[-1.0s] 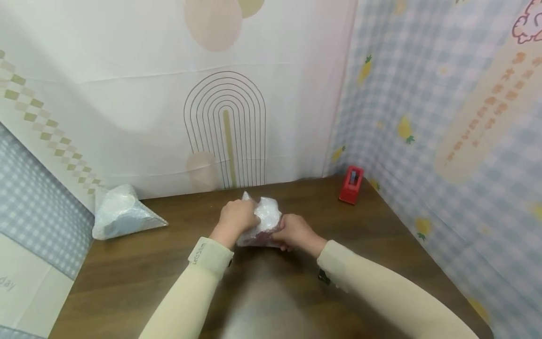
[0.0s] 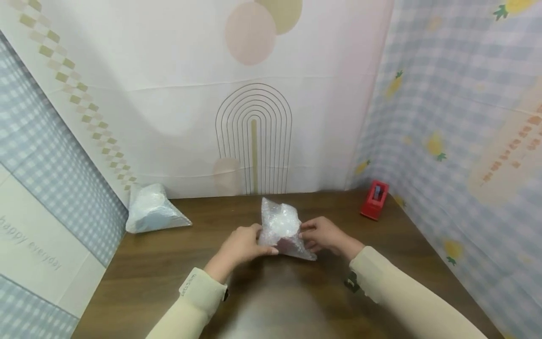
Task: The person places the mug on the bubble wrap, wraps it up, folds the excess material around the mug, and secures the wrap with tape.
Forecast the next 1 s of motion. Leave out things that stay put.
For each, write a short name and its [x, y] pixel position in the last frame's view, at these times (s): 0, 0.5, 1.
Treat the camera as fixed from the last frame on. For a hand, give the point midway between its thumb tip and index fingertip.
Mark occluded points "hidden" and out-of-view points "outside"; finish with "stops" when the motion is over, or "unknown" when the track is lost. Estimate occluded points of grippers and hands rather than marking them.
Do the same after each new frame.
bubble-wrapped red mug: [283, 230] [253, 220] hidden
left hand: [271, 239] [239, 230] unknown
right hand: [300, 232] [270, 222] unknown

